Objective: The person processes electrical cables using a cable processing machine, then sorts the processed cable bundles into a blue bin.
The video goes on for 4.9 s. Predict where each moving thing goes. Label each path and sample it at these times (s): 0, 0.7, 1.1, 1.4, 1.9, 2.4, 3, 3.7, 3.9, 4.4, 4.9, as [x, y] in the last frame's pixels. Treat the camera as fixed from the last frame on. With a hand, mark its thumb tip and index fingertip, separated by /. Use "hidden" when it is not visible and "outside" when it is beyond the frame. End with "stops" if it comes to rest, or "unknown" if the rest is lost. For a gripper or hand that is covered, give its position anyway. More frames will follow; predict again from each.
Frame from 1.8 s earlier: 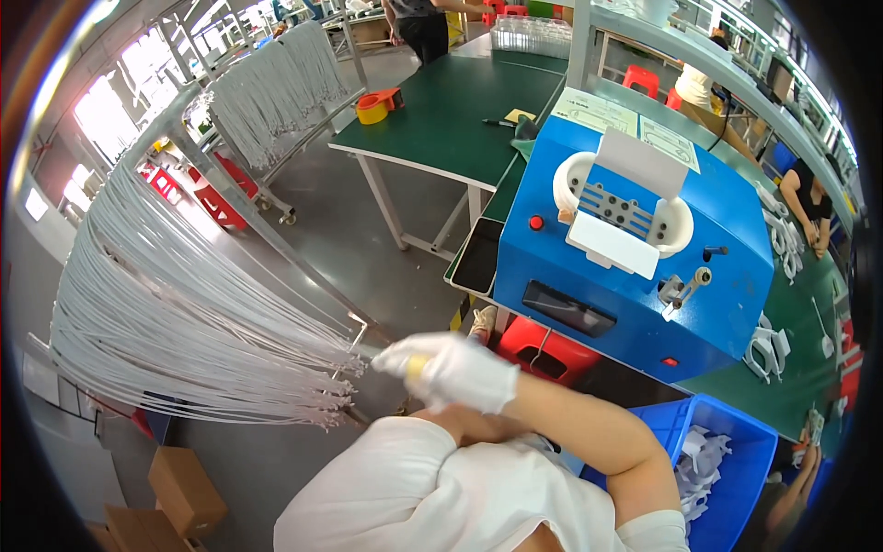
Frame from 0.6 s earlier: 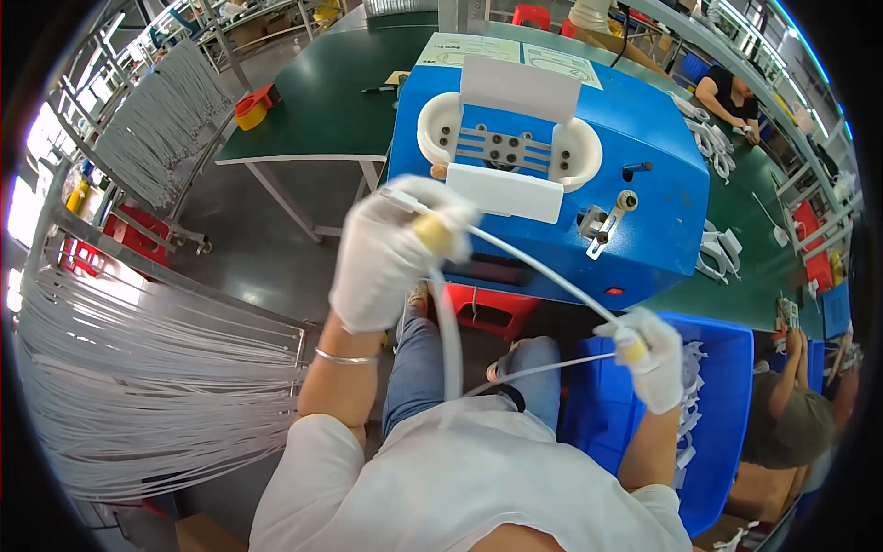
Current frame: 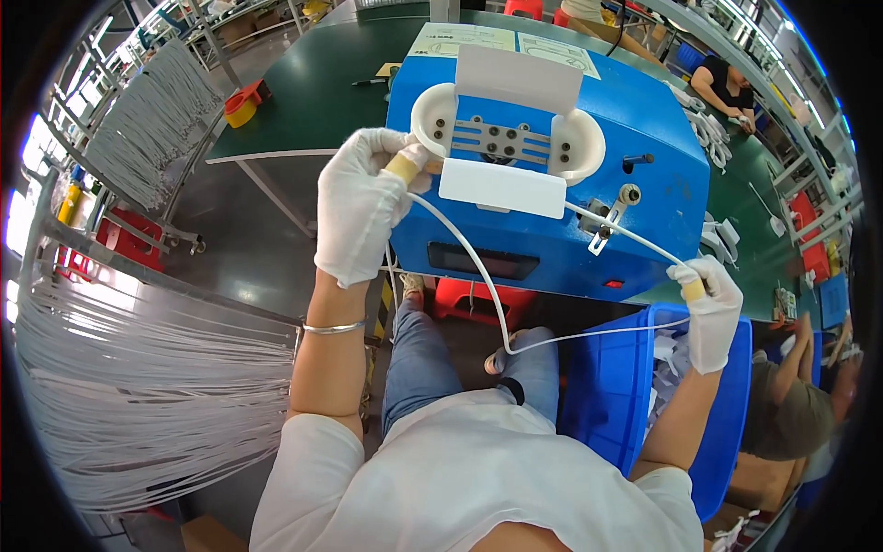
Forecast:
white cable: [579, 335] [629, 332] [656, 373] [667, 206] [615, 187] [543, 196] [558, 130] [457, 96] [500, 99] [487, 94] [496, 98]
left hand: [423, 145]/[418, 148] [352, 233]/[328, 193] [432, 307]/[443, 289] [497, 368]/[506, 358] [489, 373]/[497, 359] [529, 374]/[541, 358] [525, 39]/[559, 45] [445, 86]/[467, 68] [479, 93]/[488, 80] [476, 104]/[481, 70] [478, 92]/[479, 83]
right hand: [687, 271]/[681, 274] [731, 200]/[726, 206] [741, 239]/[736, 250] [728, 250]/[723, 259] [691, 225]/[686, 241] [672, 226]/[666, 241] [581, 41]/[580, 32] [549, 114]/[546, 96] [538, 74]/[528, 67] [530, 83]/[518, 72] [515, 87]/[523, 82]

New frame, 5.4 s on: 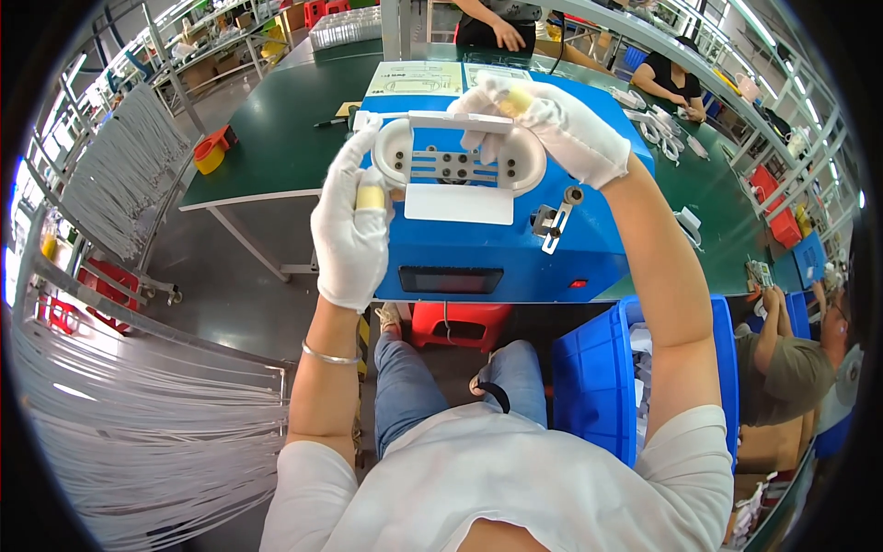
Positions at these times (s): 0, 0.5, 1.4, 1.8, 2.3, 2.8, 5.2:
white cable: [393, 141] [362, 138] [595, 143] [652, 156] [632, 203] [632, 203] hidden
white cardboard cable sleeve: [458, 166] [411, 175] [604, 125] [647, 120] [644, 204] [644, 204] hidden
left hand: [382, 177]/[379, 134] [424, 219]/[448, 185] [385, 240]/[425, 202] [390, 360]/[390, 340] [379, 405]/[378, 403] [361, 429]/[367, 433] [412, 459]/[419, 476]
right hand: [491, 104]/[463, 109] [473, 142]/[457, 135] [443, 145]/[438, 135] [684, 146]/[673, 144] [675, 382]/[679, 390] [628, 412]/[613, 410] [629, 366]/[640, 372]

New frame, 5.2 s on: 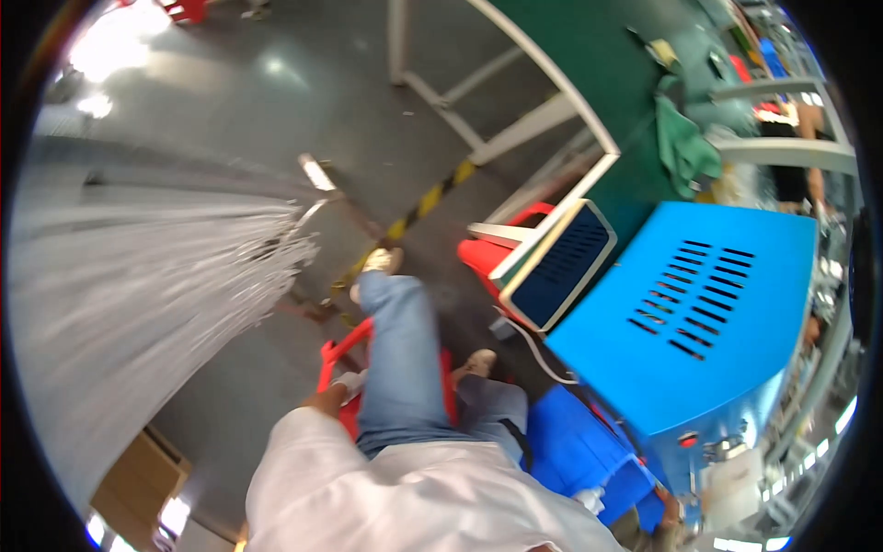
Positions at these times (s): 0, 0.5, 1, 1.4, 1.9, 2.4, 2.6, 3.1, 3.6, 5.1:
red plastic stool: [352, 373] [406, 370] [452, 384] stops
left hand: [382, 368]/[373, 379] [367, 362]/[371, 373] [354, 269]/[359, 268] [588, 221]/[599, 250] [537, 289]/[564, 267] [562, 285]/[567, 252] [561, 283]/[569, 261] [555, 290]/[572, 264] [561, 294]/[575, 269] [530, 372]/[542, 348]
right hand: [585, 470]/[583, 477] [614, 493]/[598, 491] [614, 480]/[611, 473] [614, 472]/[615, 464] [610, 469]/[616, 463] stops

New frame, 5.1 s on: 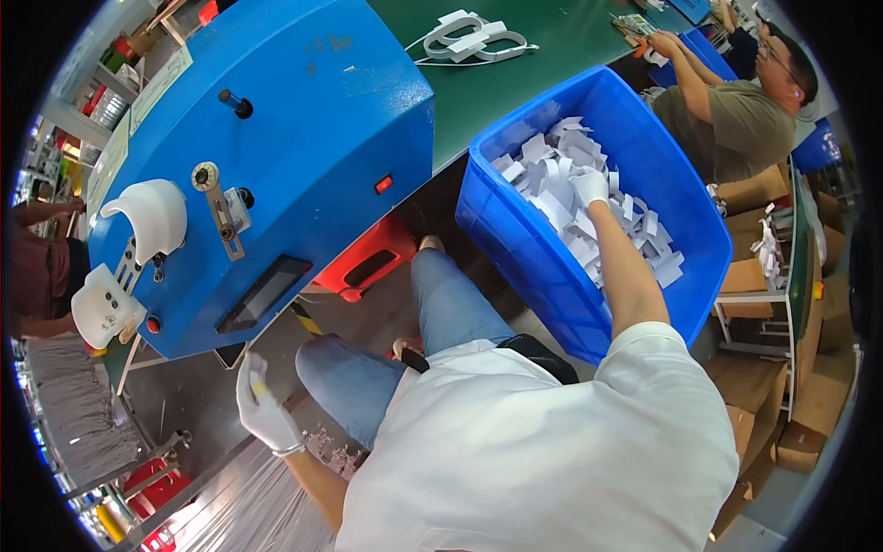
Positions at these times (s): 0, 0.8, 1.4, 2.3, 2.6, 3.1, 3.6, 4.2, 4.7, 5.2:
white cardboard cable sleeve: hidden [587, 151] [286, 321] [117, 254] [129, 240] [111, 279] stops
white cable: hidden hidden hidden hidden hidden hidden hidden [197, 463] [284, 357] [233, 267]
left hand: [252, 376]/[247, 359] [293, 349]/[292, 330] [205, 335]/[162, 291] [156, 305]/[177, 285] [162, 312]/[169, 294] unknown
right hand: [572, 177]/[573, 176] [603, 122]/[593, 124] [244, 160]/[252, 176] [106, 177]/[103, 163] [112, 158]/[112, 138] [162, 172]/[129, 136] [123, 369]/[89, 285] [251, 324]/[272, 311] [526, 109]/[498, 91] [421, 169]/[426, 180]

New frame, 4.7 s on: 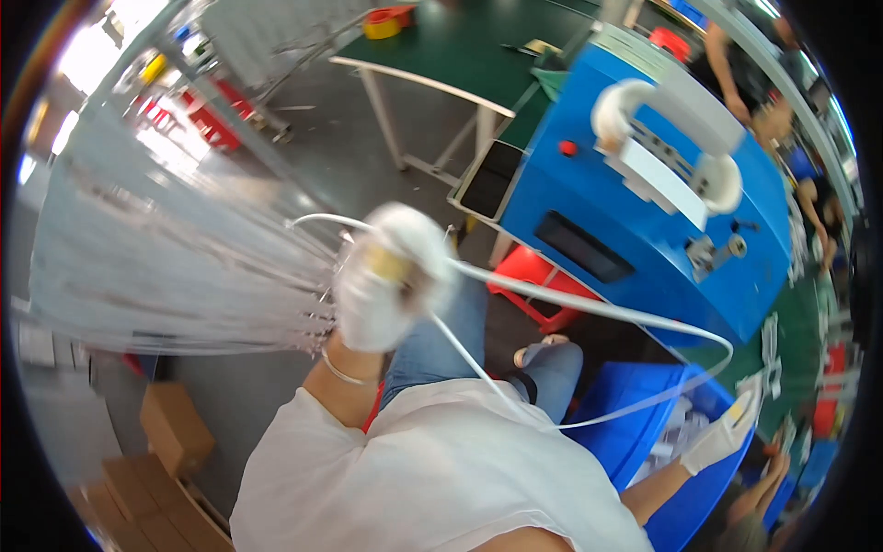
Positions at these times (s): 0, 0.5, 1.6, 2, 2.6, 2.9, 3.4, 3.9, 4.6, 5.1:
white cardboard cable sleeve: [669, 149] [669, 149] [669, 149] [669, 149] [669, 149] [669, 149] [669, 149] [669, 149] [649, 135] [656, 140]
white cable: [607, 312] [665, 257] [680, 380] [690, 407] [725, 253] [701, 221] [682, 203] [730, 203] [612, 90] [676, 116]
left hand: [373, 251]/[428, 274] [558, 120]/[566, 137] [474, 141]/[462, 89] [491, 283]/[508, 266] [528, 366]/[542, 354] [509, 355]/[522, 345] [571, 376]/[591, 364] [670, 77]/[694, 92] [594, 62]/[608, 65] [636, 90]/[648, 89]
right hand: [746, 390]/[746, 366] [719, 354]/[707, 357] [785, 278]/[779, 280] [779, 322]/[770, 327] [752, 315]/[742, 324] [748, 291]/[735, 308] [748, 279]/[729, 293] [778, 179]/[778, 176] [700, 147]/[694, 131] [696, 94]/[679, 99]

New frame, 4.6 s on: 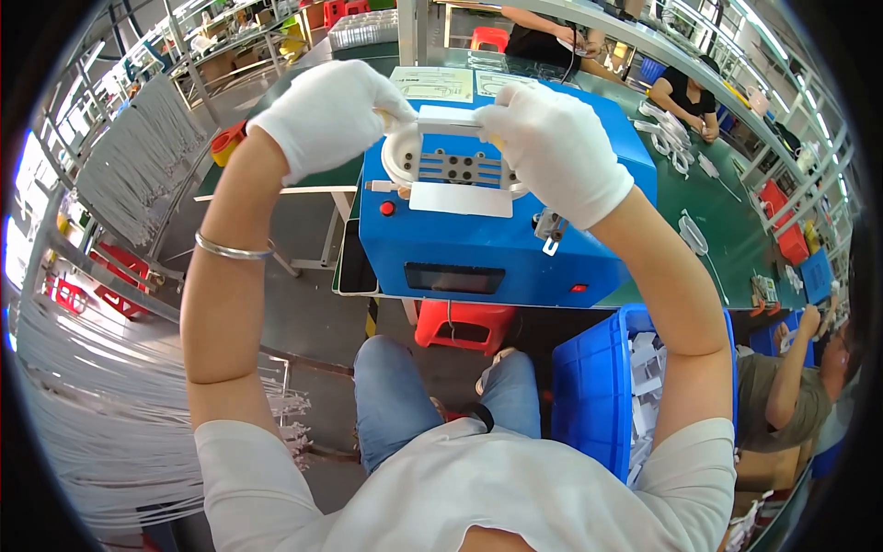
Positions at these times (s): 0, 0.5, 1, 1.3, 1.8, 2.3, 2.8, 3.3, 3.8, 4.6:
white cardboard cable sleeve: [455, 160] [467, 159] [467, 162] [468, 161] [472, 161] [470, 160] [450, 88] [684, 245] stops
white cable: [400, 145] [469, 131] [460, 127] [459, 127] [407, 140] [405, 139] [548, 143] [681, 257] stops
white cardboard cable sleeve: hidden hidden hidden hidden hidden hidden hidden hidden [662, 337] [472, 164]
left hand: [387, 124]/[402, 117] [431, 128]/[442, 119] [436, 129]/[442, 111] [441, 130]/[444, 117] [390, 125]/[380, 106] [429, 212]/[442, 204] [503, 256]/[430, 147] [387, 311]/[380, 271] [470, 301]/[472, 285] [405, 134]/[399, 114]
right hand: [509, 140]/[496, 130] [487, 97]/[480, 108] [486, 121]/[474, 110] [485, 134]/[479, 120] [489, 103]/[483, 119] [498, 144]/[483, 132] [547, 92]/[537, 82] [684, 314]/[681, 305] [690, 341]/[686, 334] [557, 152]/[551, 131]

